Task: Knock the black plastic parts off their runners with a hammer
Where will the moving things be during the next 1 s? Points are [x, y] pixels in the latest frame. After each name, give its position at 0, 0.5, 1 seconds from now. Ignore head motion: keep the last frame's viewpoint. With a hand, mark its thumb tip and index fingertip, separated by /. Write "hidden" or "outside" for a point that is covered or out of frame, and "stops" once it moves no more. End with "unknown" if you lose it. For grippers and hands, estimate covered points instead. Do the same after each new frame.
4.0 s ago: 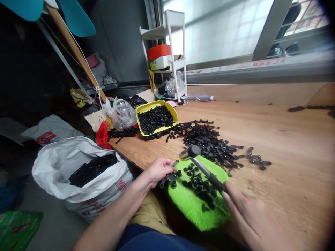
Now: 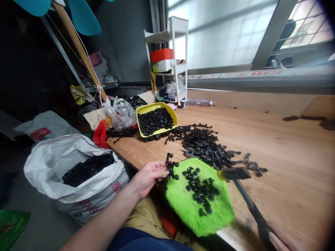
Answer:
black plastic runner with parts: [171, 167] [178, 159] [175, 157]
left hand: [170, 174]/[171, 168] [180, 161]/[178, 159] [182, 160]/[176, 157]

